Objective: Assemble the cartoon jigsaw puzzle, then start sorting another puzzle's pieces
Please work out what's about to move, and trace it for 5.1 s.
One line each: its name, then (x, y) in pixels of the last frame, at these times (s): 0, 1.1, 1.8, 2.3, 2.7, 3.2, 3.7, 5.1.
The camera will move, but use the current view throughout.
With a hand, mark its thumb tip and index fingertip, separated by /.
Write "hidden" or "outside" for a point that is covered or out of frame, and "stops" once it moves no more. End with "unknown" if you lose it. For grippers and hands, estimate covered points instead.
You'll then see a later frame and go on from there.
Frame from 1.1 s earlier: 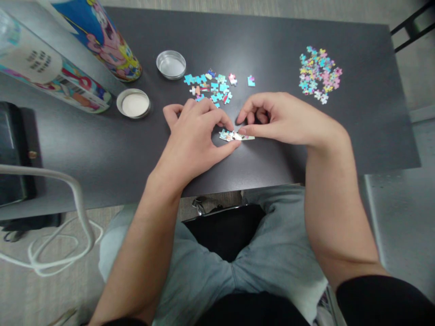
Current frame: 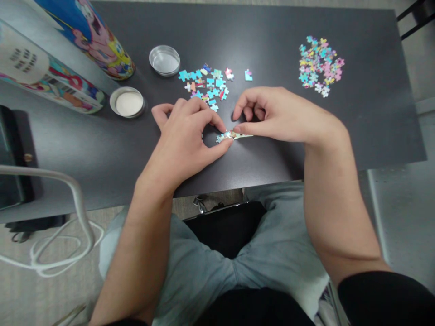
left hand: (227, 139)/(224, 138) (232, 138)/(230, 134) (230, 138)/(229, 132) (226, 131)/(224, 129) (216, 123)/(216, 126) (179, 112)/(186, 115) (195, 133)/(192, 127) (192, 109)/(184, 108)
right hand: (229, 137)/(236, 123) (237, 146)/(242, 124) (230, 143)/(240, 123) (229, 130)/(241, 121) (248, 93)/(251, 95) (250, 78)/(248, 80) (249, 79)/(249, 75) (222, 110)/(214, 107)

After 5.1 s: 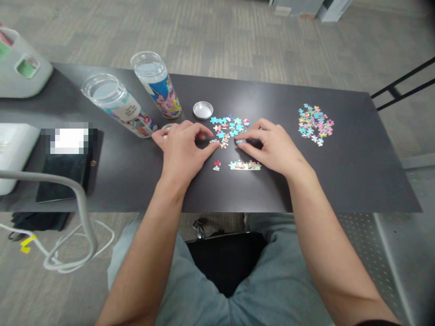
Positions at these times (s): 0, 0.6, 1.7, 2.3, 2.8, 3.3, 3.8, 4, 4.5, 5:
assembled puzzle edge strip: (245, 166) (245, 166) (253, 163) (253, 163) (254, 162) (254, 162) (254, 163) (254, 163) (249, 165) (249, 165)
left hand: (216, 142)/(211, 140) (211, 134)/(210, 136) (255, 162)/(256, 162) (258, 163)/(259, 163) (260, 164)/(261, 163) (262, 163)/(262, 163) (261, 163)/(262, 163) (263, 163)/(262, 164) (204, 130)/(207, 130) (204, 139)/(207, 141)
right hand: (239, 145)/(233, 142) (228, 142)/(227, 139) (260, 164)/(264, 155) (256, 163)/(260, 156) (271, 170)/(276, 164) (267, 170)/(274, 165) (263, 167)/(272, 161) (262, 167)/(271, 158) (262, 151)/(269, 152) (251, 133)/(254, 134)

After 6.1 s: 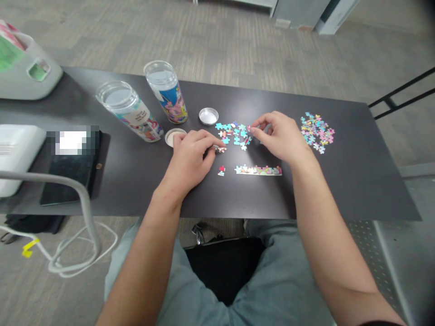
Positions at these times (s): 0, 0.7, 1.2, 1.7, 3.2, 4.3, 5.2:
red and white puzzle piece: (222, 170) (222, 170) (225, 166) hidden (225, 165) (236, 168) (235, 168)
beige-backed puzzle piece: hidden hidden (235, 131) (229, 156) (216, 177) hidden (213, 173)
left hand: (211, 147)/(223, 151) (217, 172)/(223, 168) (223, 169)/(225, 165) (228, 162)/(228, 148) (213, 172)/(219, 166) (236, 174)/(235, 168) (221, 179)/(218, 173)
right hand: (251, 130)/(251, 131) (238, 129)/(237, 124) (227, 134)/(236, 125) (221, 154)/(229, 142) (239, 146)/(245, 142) (244, 167)/(243, 161) (247, 163)/(239, 162)

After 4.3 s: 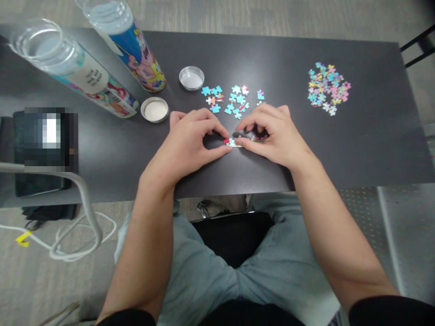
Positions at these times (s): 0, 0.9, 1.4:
beige-backed puzzle piece: hidden (202, 149) (212, 142)
left hand: (229, 148)/(227, 141) (211, 154)/(207, 148) (219, 144)/(216, 145)

